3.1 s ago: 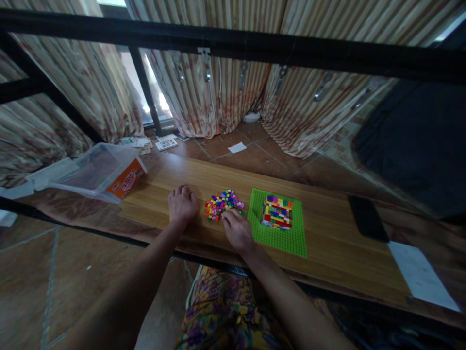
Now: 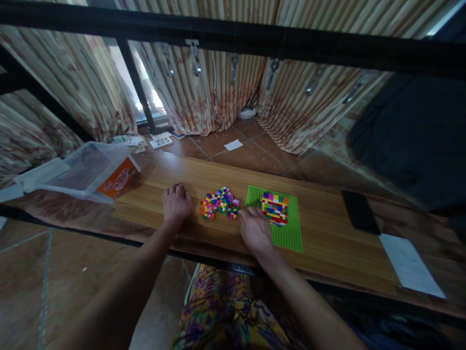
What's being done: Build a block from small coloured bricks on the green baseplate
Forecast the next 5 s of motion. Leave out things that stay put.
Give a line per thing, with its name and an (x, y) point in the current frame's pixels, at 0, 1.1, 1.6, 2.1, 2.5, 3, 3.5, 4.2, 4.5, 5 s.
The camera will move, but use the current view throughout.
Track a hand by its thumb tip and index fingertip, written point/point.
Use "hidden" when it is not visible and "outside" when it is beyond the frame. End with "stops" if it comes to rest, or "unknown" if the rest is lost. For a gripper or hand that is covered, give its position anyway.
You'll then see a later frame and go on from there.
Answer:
left hand: (187, 193)/(185, 188) (187, 192)/(184, 188) (187, 193)/(184, 188) (187, 193)/(185, 188) (187, 192)/(185, 188) (187, 193)/(185, 188) (179, 193)/(177, 187) (244, 265)/(245, 272) (244, 269)/(242, 284) (227, 245)/(229, 256)
right hand: (243, 217)/(235, 216) (236, 214)/(232, 214) (234, 208)/(230, 206) (233, 208)/(231, 205) (231, 210)/(230, 209) (235, 208)/(233, 210) (244, 218)/(239, 219) (241, 258)/(237, 254) (240, 259)/(237, 265) (233, 227)/(231, 232)

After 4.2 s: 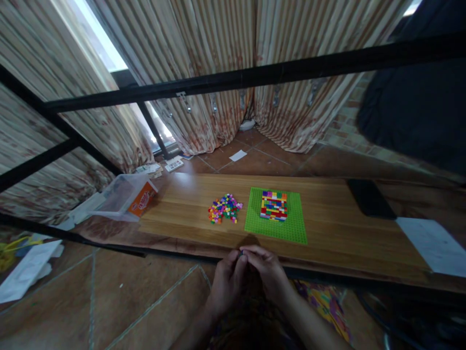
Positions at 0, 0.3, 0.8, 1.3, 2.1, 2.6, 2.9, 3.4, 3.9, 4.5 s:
small red brick: hidden hidden hidden hidden hidden hidden (232, 232) (255, 229) hidden hidden
left hand: (247, 257)/(250, 265) (247, 260)/(248, 275) (231, 241)/(235, 252) (222, 227)/(223, 221) (222, 228)/(224, 223) (218, 223)/(220, 222) (234, 233)/(236, 240) (256, 230)/(258, 240) (235, 232)/(237, 232) (219, 223)/(221, 217)
right hand: (244, 251)/(241, 249) (242, 253)/(243, 259) (236, 227)/(236, 232) (235, 214)/(232, 210) (229, 208)/(224, 209) (220, 212)/(217, 215) (234, 235)/(230, 235) (256, 230)/(254, 231) (250, 227)/(246, 229) (230, 214)/(228, 217)

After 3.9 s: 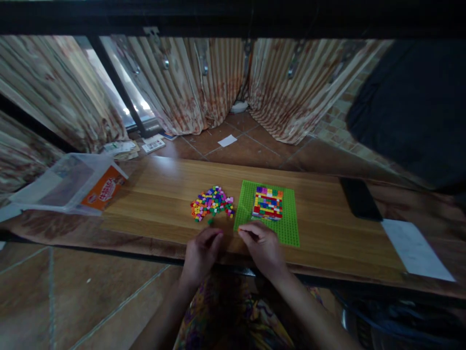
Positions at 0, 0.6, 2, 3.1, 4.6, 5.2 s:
small white brick: hidden hidden hidden hidden (245, 216) (254, 220)
small orange brick: hidden hidden hidden hidden (242, 217) (251, 222)
left hand: (223, 235)/(225, 234) (204, 221)/(206, 215) (212, 208)/(212, 209) (231, 212)/(231, 213) (243, 219)/(245, 218) (255, 226)/(255, 226)
right hand: (240, 230)/(236, 231) (217, 212)/(214, 215) (226, 214)/(224, 215) (279, 197)/(274, 193) (272, 208)/(268, 206) (254, 222)/(253, 223)

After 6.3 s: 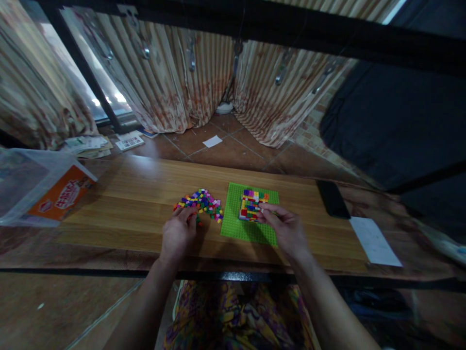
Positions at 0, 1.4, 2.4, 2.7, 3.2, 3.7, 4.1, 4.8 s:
left hand: (194, 215)/(197, 211) (255, 218)/(262, 205) (255, 217)/(257, 202) (255, 216)/(257, 204) (244, 223)/(243, 213) (240, 238)/(239, 222) (195, 233)/(196, 224) (197, 233)/(198, 224)
right hand: (262, 210)/(260, 207) (257, 200)/(252, 203) (257, 197)/(257, 197) (256, 197)/(257, 196) (271, 217)/(268, 209) (277, 219)/(272, 212) (223, 226)/(218, 219) (213, 221)/(212, 220)

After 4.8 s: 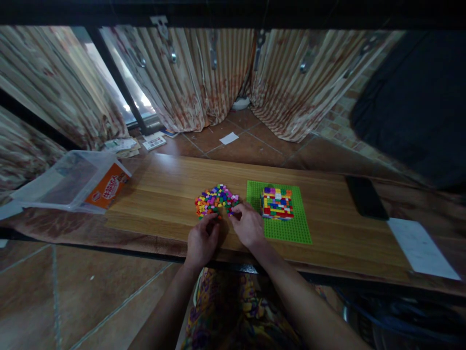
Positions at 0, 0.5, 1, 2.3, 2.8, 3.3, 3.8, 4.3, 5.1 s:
small purple brick: (231, 213) (237, 214) (248, 218) (281, 194) hidden hidden hidden hidden hidden
left hand: (217, 225)/(217, 216) (216, 226)/(217, 216) (216, 225)/(217, 216) (216, 225)/(217, 216) (216, 224)/(217, 216) (216, 225)/(217, 217) (216, 225)/(217, 217) (216, 225)/(217, 217) (188, 202)/(187, 195)
right hand: (232, 215)/(231, 214) (239, 216)/(236, 218) (249, 219)/(247, 220) (285, 195)/(279, 195) (286, 195)/(279, 195) (287, 194)/(282, 196) (287, 191)/(283, 195) (283, 193)/(284, 195) (225, 199)/(222, 201)

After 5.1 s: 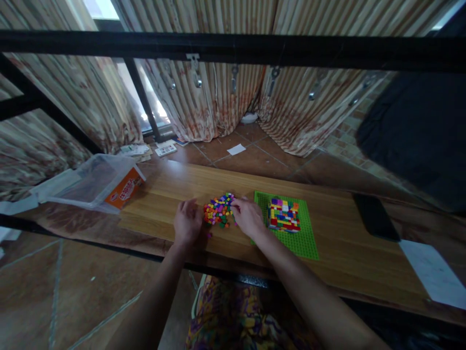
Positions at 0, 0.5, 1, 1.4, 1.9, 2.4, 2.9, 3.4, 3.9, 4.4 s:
small blue brick: hidden hidden hidden hidden hidden hidden (240, 205) (258, 222) (263, 232) (254, 232)
left hand: (197, 208)/(197, 201) (198, 206)/(200, 201) (198, 206)/(202, 202) (198, 206)/(202, 202) (198, 206)/(202, 202) (199, 206)/(202, 202) (221, 211)/(219, 204) (260, 228)/(259, 228) (268, 236)/(265, 240) (257, 236)/(255, 240)
right hand: (233, 207)/(230, 209) (236, 206)/(232, 207) (235, 205)/(230, 206) (232, 207)/(228, 206) (230, 209)/(226, 207) (228, 208)/(227, 208) (243, 203)/(241, 206) (262, 224)/(260, 223) (293, 222)/(291, 220) (297, 209)/(293, 209)

